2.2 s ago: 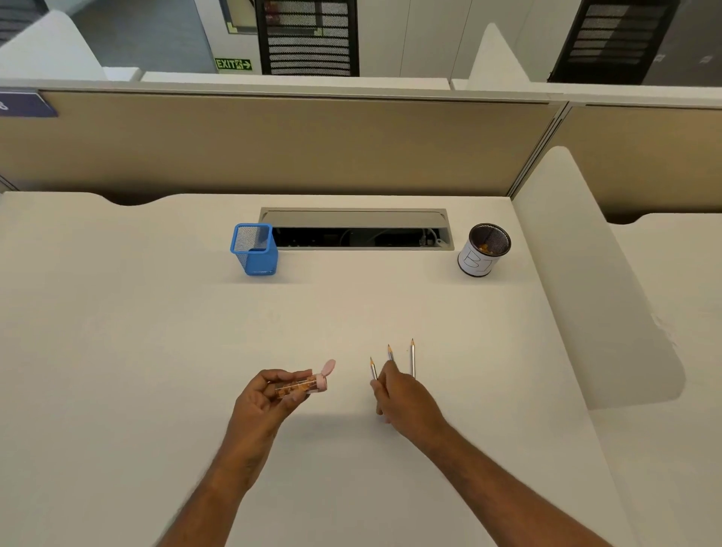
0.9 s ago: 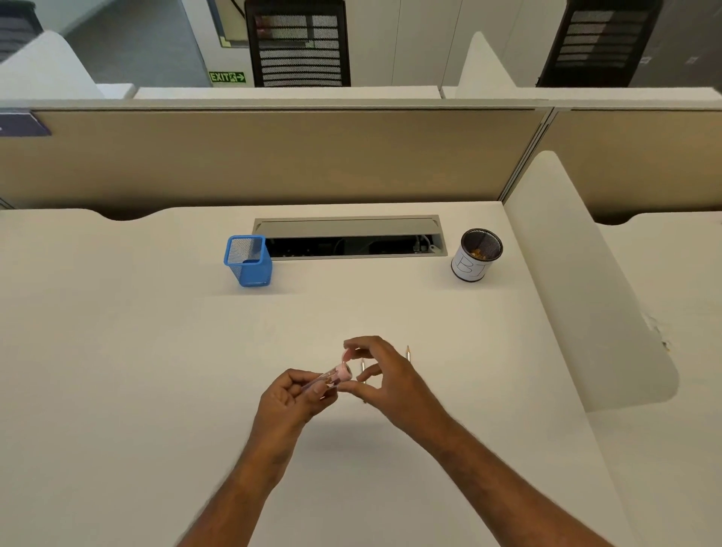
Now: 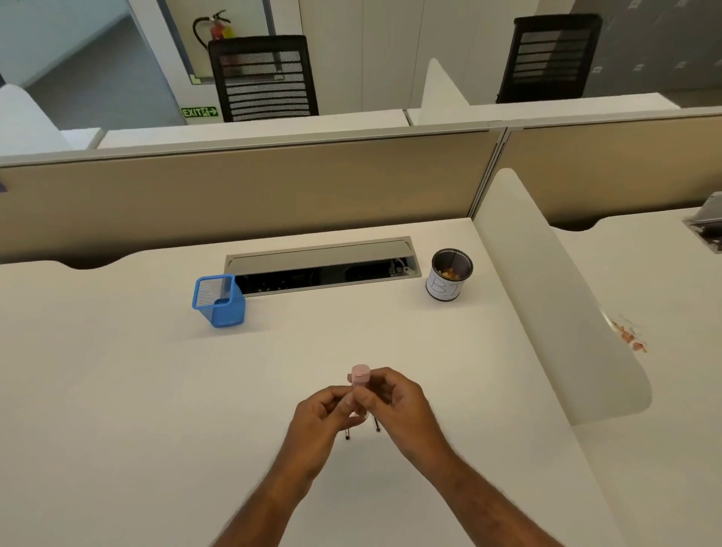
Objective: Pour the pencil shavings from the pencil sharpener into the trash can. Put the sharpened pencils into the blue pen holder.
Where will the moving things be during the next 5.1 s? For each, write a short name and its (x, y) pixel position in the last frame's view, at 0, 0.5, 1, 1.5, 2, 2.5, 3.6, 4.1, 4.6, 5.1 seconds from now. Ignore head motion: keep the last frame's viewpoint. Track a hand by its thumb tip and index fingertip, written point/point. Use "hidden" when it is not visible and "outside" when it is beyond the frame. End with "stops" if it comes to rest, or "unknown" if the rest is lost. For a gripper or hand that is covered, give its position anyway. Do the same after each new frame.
pink and clear pencil sharpener: (360, 381) (423, 300) (459, 257) (458, 253) (462, 252) (464, 258) (463, 259) (435, 291) (403, 354) (414, 403)
left hand: (355, 389)/(367, 392) (421, 290)/(420, 281) (455, 254)/(453, 251) (455, 250)/(458, 253) (448, 249)/(450, 250) (449, 255)/(452, 254) (441, 253)/(440, 247) (420, 290)/(423, 277) (385, 353)/(392, 337) (358, 402)/(358, 399)
right hand: (360, 388)/(357, 380) (427, 307)/(425, 300) (460, 262)/(457, 253) (462, 258)/(456, 252) (472, 258)/(469, 251) (471, 265)/(467, 258) (466, 266)/(477, 258) (437, 300)/(440, 287) (405, 361)/(404, 353) (414, 412)/(418, 408)

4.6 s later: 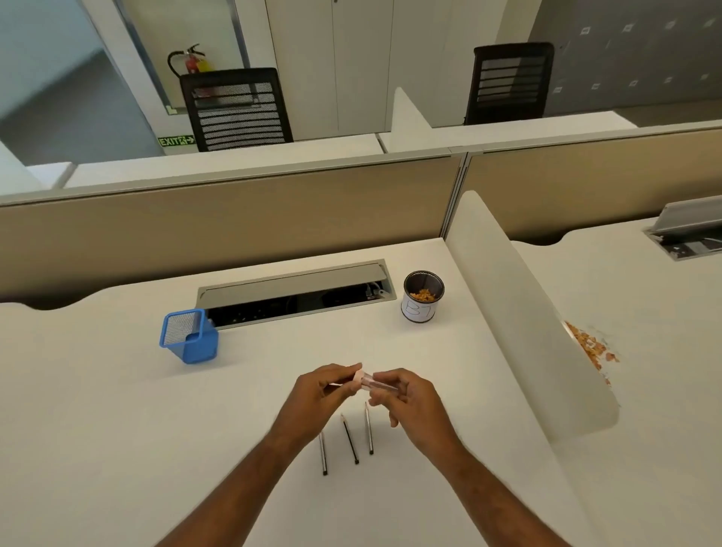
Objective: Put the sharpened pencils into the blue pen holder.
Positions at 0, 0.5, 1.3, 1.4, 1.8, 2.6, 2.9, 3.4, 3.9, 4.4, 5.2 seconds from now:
pink and clear pencil sharpener: (375, 383) (390, 433) (415, 423) (414, 423) (414, 424) (413, 426) (413, 426) hidden hidden hidden hidden
silver and black striped pencil: (324, 452) (324, 452) (315, 432) (309, 432) (225, 392) (188, 326) (193, 331) (199, 343) stops
dark striped pencil: (350, 440) (350, 440) (350, 440) (350, 440) (350, 440) (348, 430) (337, 419) (260, 357) (189, 317) (192, 333) (193, 350)
left hand: (356, 383)/(363, 366) (333, 435)/(333, 432) (311, 442)/(304, 447) (309, 441)/(299, 450) (225, 398)/(217, 407) (180, 327)/(173, 327) (177, 329)/(168, 328) (232, 404)/(214, 391) (247, 416)/(221, 392) stops
right hand: (376, 391)/(376, 382) (390, 442)/(394, 438) (409, 432)/(423, 433) (409, 432)/(423, 432) (381, 442)/(394, 436) (351, 439)/(358, 437) (337, 424)/(346, 424) (259, 349)/(265, 346) (188, 305)/(191, 307) (185, 327)/(188, 325) (344, 385)/(360, 387)

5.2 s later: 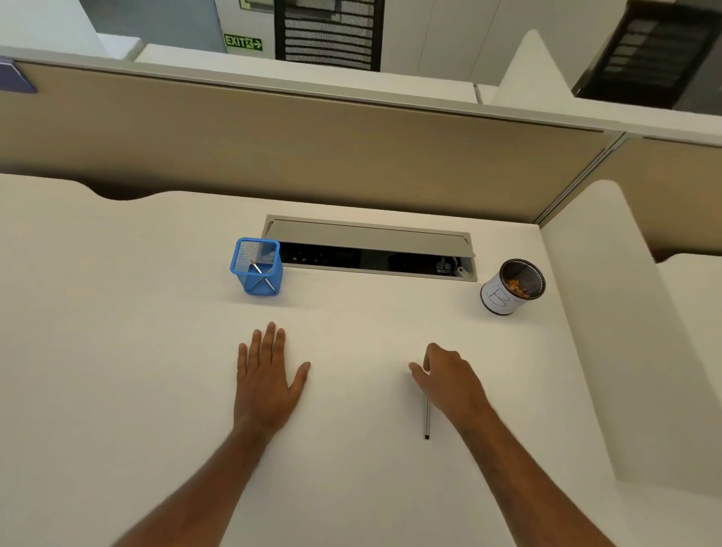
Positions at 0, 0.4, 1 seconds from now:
silver and black striped pencil: (428, 415) (427, 416) (292, 244)
right hand: (415, 362)/(431, 369) (430, 390)/(439, 401) (308, 239)/(305, 244)

